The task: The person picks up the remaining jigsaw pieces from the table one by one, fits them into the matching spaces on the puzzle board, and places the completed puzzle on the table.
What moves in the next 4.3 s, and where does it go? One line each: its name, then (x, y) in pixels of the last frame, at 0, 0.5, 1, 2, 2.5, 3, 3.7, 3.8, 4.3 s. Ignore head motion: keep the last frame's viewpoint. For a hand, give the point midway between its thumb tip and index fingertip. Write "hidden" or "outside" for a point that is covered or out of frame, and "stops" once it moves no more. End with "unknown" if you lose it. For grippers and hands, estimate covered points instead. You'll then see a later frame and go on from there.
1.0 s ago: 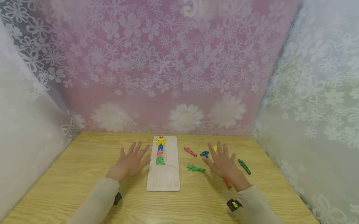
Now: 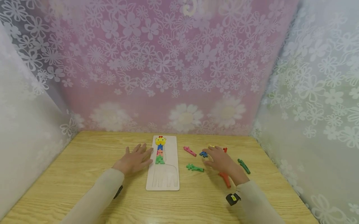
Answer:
yellow puzzle piece with orange spot: (212, 147) (212, 147) (212, 147) (212, 150) (214, 150) (214, 150) (213, 148) (212, 146) (204, 145)
right hand: (207, 156) (205, 156) (202, 158) (211, 152) (214, 151) (215, 152) (215, 149) (214, 148) (207, 147)

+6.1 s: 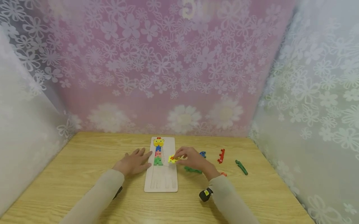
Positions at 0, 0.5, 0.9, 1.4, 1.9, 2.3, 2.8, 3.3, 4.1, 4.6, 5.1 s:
yellow puzzle piece with orange spot: (173, 159) (167, 162) (163, 165) (160, 166) stops
right hand: (178, 161) (171, 164) (168, 165) (165, 167) (162, 168) stops

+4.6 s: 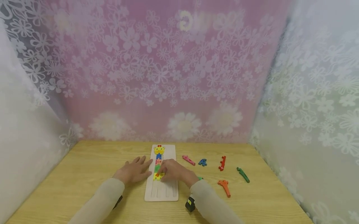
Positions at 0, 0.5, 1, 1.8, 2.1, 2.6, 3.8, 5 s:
blue curved puzzle piece: (203, 162) (203, 162) (203, 162) (203, 161) (204, 163) (203, 163) (189, 165) (174, 170)
right hand: (162, 177) (163, 177) (178, 168) (204, 163) (206, 163) (206, 164) (191, 167) (175, 172)

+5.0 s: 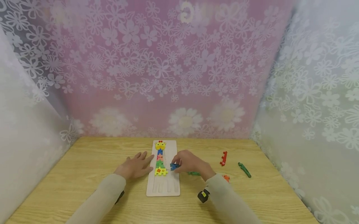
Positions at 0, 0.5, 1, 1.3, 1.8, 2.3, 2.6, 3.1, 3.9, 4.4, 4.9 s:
blue curved puzzle piece: (175, 166) (173, 167) (171, 169) (170, 169) stops
right hand: (176, 168) (174, 170) (172, 172) stops

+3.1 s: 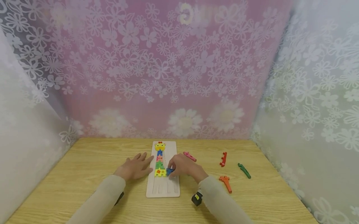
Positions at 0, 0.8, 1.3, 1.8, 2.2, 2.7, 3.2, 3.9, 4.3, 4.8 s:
right hand: (172, 173) (172, 174) (171, 174) (171, 173) (178, 166) (189, 158) (193, 160) (200, 163) (198, 165) (196, 164)

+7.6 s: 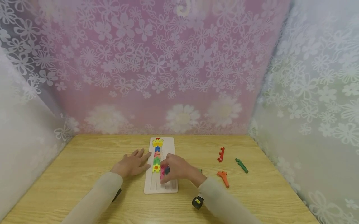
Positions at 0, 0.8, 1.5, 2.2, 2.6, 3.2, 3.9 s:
long pink puzzle piece: (163, 174) (157, 179) (154, 179) stops
right hand: (164, 174) (158, 178) (155, 180) (155, 181) (156, 180) (156, 180) (179, 167)

